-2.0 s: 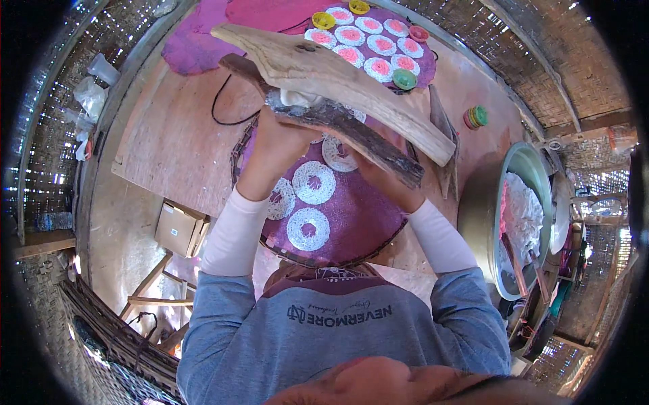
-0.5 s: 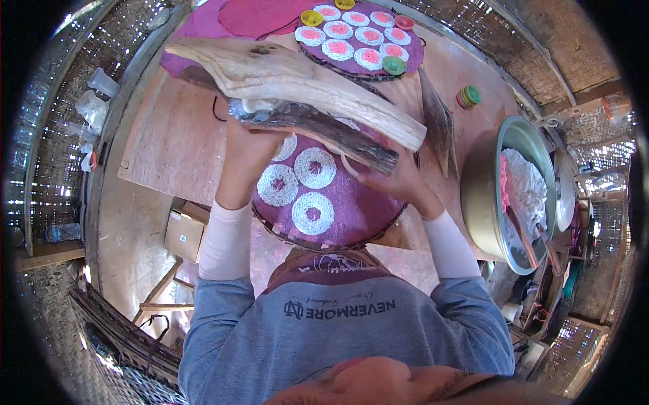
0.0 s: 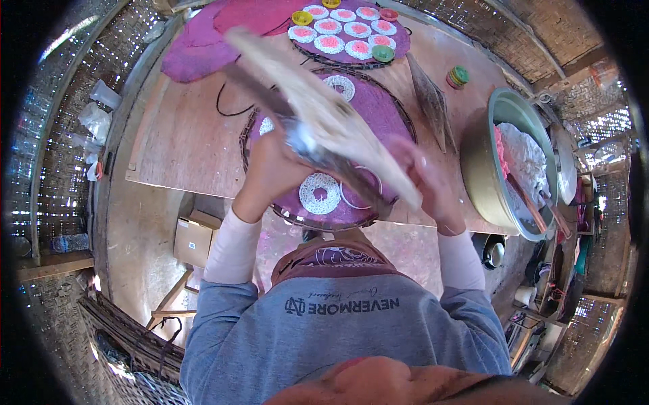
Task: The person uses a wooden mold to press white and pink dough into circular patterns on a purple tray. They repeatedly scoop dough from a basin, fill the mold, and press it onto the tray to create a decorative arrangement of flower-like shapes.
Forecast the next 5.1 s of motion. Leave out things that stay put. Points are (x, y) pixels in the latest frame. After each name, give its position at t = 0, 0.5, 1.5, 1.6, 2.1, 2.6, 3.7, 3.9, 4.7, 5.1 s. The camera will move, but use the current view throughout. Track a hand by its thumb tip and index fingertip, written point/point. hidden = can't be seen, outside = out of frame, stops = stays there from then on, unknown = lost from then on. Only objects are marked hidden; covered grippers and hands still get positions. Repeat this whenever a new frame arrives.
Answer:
dark wooden mold with brass barrel: (302, 140) (431, 134) (404, 136) (363, 140) (305, 167) (297, 179) (307, 160) (278, 141) (259, 136) (252, 139)
light wooden plunger with white piston: (324, 116) (471, 141) (438, 134) (398, 129) (330, 153) (318, 165) (341, 144) (301, 119) (264, 109) (314, 153)
white plastic guide ring: (361, 187) (361, 187) (361, 187) (361, 187) (361, 187) (361, 187) (361, 187) (361, 187) (353, 166) (353, 168)
left hand: (322, 157)/(313, 140) (283, 223)/(285, 220) (241, 151)/(232, 129) (255, 104)/(239, 77) (225, 91)/(252, 87) (234, 112)/(244, 125) (274, 140)/(304, 106) (322, 153)/(307, 108) (291, 134)/(278, 111) (327, 175)/(333, 137)
right hand: (400, 176)/(394, 143) (437, 193)/(420, 168) (420, 188)/(411, 167) (404, 184)/(390, 162) (357, 158)/(354, 190) (343, 175)/(369, 206) (353, 171)/(374, 183) (323, 205)/(318, 150) (352, 187)/(380, 148) (413, 110)/(402, 99)

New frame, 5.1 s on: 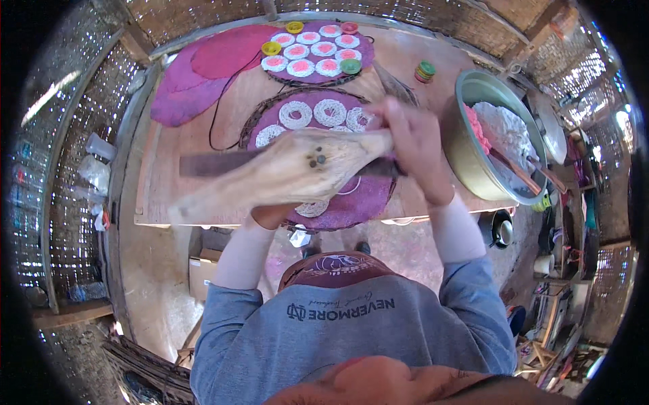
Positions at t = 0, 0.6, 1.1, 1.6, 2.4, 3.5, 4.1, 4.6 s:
dark wooden mold with brass barrel: (248, 164) (314, 199) (341, 172) (379, 98) (447, 108) (443, 105) (417, 100) (402, 83)
light wooden plunger with white piston: (304, 167) (421, 199) (385, 95) (400, 48) (448, 69) (425, 57) (398, 56) (384, 48)
wooden-handled dough spatula: (550, 176) (550, 176) (550, 176) (540, 166) (532, 180) (493, 132) (477, 121) (468, 135)
left hand: (319, 184)/(318, 151) (305, 225)/(314, 196) (373, 135)/(340, 90) (396, 72)/(366, 49) (458, 87)/(433, 65) (450, 107)/(454, 84) (425, 87)/(413, 70) (415, 73)/(387, 50)
right hand: (381, 112)/(372, 104) (406, 172)/(424, 151) (455, 102)/(439, 98) (539, 172)/(539, 170) (528, 184)/(529, 185) (493, 154)/(488, 136) (484, 141)/(478, 127) (465, 150)/(468, 134)

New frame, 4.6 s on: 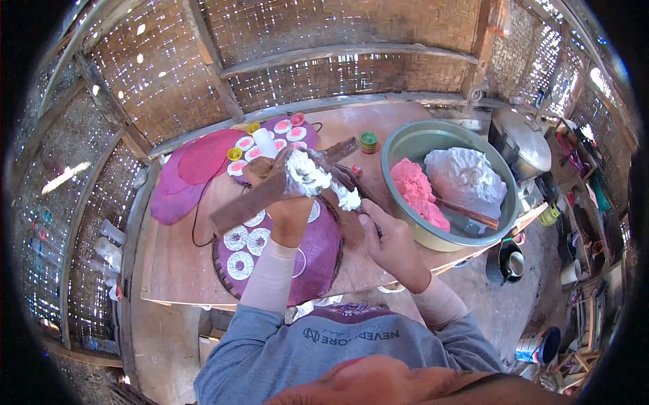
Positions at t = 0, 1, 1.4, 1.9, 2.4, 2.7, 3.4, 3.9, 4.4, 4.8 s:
dark wooden mold with brass barrel: (292, 180) (249, 196) (242, 212) (256, 241) (262, 248) (271, 260) (267, 252) (270, 259) (271, 249) (270, 264)
light wooden plunger with white piston: (269, 157) (334, 225) (373, 211) (318, 214) (297, 216) (278, 247) (277, 235) (282, 245) (282, 237) (277, 250)
wooden-handled dough spatula: (357, 208) (514, 193) stops
left hand: (299, 169)/(276, 156) (264, 229)/(258, 199) (266, 212)/(257, 195) (276, 249)/(263, 229) (281, 268)/(268, 241) (297, 276)/(283, 254) (202, 214)/(217, 203) (214, 218)/(229, 212) (217, 213)/(230, 208) (216, 228)/(229, 220)
right hand: (363, 222)/(363, 205) (397, 208)/(370, 213) (395, 201)/(350, 205) (317, 213)/(311, 214) (291, 264)/(304, 197) (282, 284)/(286, 227) (307, 230)/(316, 260) (305, 245)/(325, 269) (304, 241)/(339, 250) (294, 252)/(331, 261)

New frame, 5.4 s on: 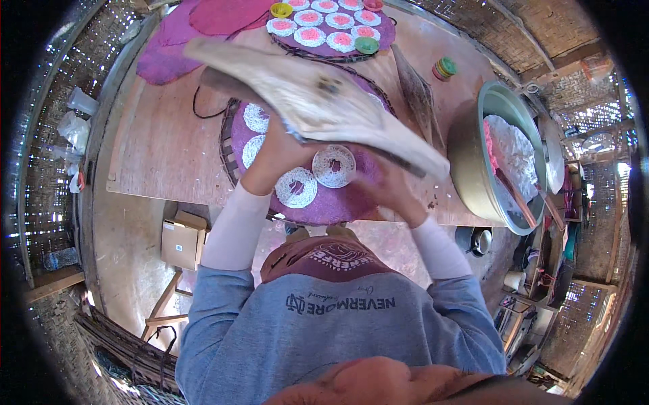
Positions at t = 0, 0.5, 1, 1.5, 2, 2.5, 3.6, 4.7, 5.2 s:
dark wooden mold with brass barrel: (292, 130) (285, 120) (290, 119) (381, 131) (443, 134) (457, 145) (428, 150) (383, 157) (312, 224)
light wooden plunger with white piston: (319, 101) (285, 92) (292, 89) (417, 133) (473, 140) (483, 149) (458, 148) (411, 147) (342, 204)
round purple tray with white dough rings: (309, 144) (309, 144) (309, 144) (309, 144) (314, 139) (266, 150) (320, 152) stops
white plastic guide ring: (334, 166) (333, 166) (375, 153) (377, 154) (381, 156) (381, 156) (300, 201) (305, 207) (303, 222)
left hand: (338, 140)/(322, 98) (300, 132)/(298, 110) (302, 135)/(298, 107) (369, 167)/(365, 144) (323, 210)/(335, 220) (213, 218)/(217, 199) (295, 204)/(289, 191) (311, 231)/(307, 220) (145, 165)/(194, 111)
right hand: (358, 178)/(360, 150) (330, 188)/(354, 141) (368, 169)/(403, 132) (400, 201)/(389, 180) (439, 188)/(426, 177) (455, 194)/(438, 186) (437, 206)/(424, 191) (406, 210)/(396, 209) (387, 206)/(374, 217)

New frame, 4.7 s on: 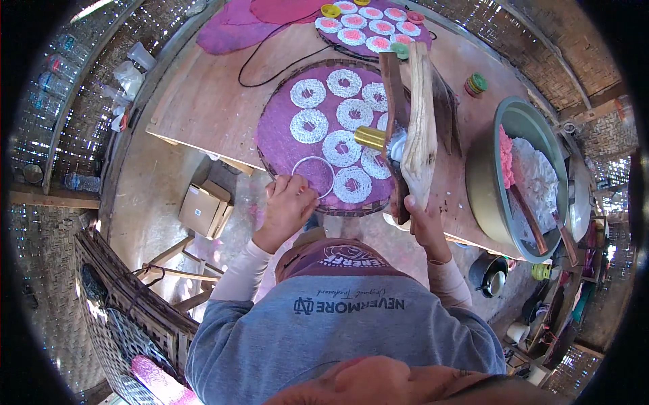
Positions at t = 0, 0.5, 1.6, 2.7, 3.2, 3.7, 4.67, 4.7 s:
dark wooden mold with brass barrel: (391, 142) (300, 165) (306, 177) hidden (203, 171) (197, 177) (180, 150) (195, 137)
light wooden plunger with white piston: (420, 137) (329, 150) (324, 162) (282, 125) (196, 149) (188, 161) (239, 142) (251, 142)
white plastic guide ring: (312, 177) (304, 183) (304, 183) (304, 183) (313, 181) (280, 155) hidden hidden
left hand: (314, 203)/(312, 192) (185, 88)/(229, 53) (237, 131)/(244, 149) (300, 146)/(292, 120) (219, 158)/(215, 152) (212, 166)/(206, 161) (295, 133)/(284, 97) (302, 136)/(297, 97)
right hand: (405, 196)/(398, 197) (376, 171)/(369, 190) (350, 164)/(386, 191) (329, 144)/(325, 154) (325, 203)/(308, 149) (295, 167)/(276, 139) (319, 60)/(315, 53) (318, 36)/(315, 29)

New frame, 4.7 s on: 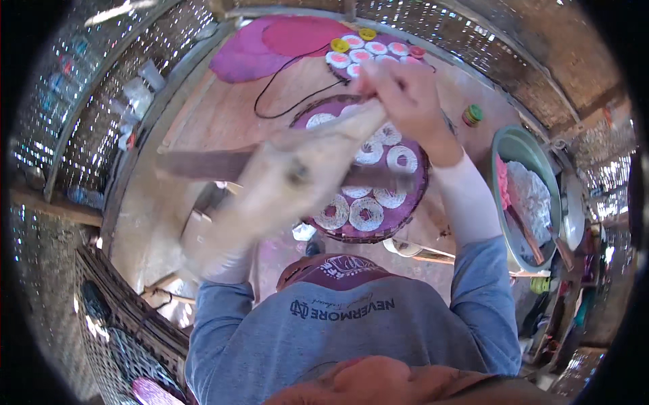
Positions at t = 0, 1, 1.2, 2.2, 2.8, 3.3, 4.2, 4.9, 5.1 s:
dark wooden mold with brass barrel: (233, 165) (460, 185) (488, 153) (519, 184) (523, 188) (513, 166) (500, 114) (507, 133) (501, 120)
light wooden plunger with white piston: (289, 174) (497, 137) (524, 116) (524, 146) (531, 155) (520, 129) (493, 80) (502, 98) (497, 90)
wooden-handled dough spatula: (563, 253) (563, 253) (563, 253) (539, 238) (551, 257) (575, 223) (542, 183) (549, 211) (551, 213)
left hand: (336, 171)/(332, 134) (484, 155)/(477, 117) (510, 135)/(493, 87) (532, 172)/(519, 134) (531, 194)/(522, 146) (521, 174)/(528, 154) (515, 124)/(506, 87) (515, 118)/(508, 112) (495, 90)/(503, 90)
right hand: (356, 81)/(349, 73) (535, 162)/(525, 155) (552, 208)/(557, 206) (525, 242)/(526, 240) (550, 257)/(546, 254) (568, 227)/(567, 216) (501, 205)/(519, 176) (518, 225)/(525, 208) (538, 241)/(540, 229)

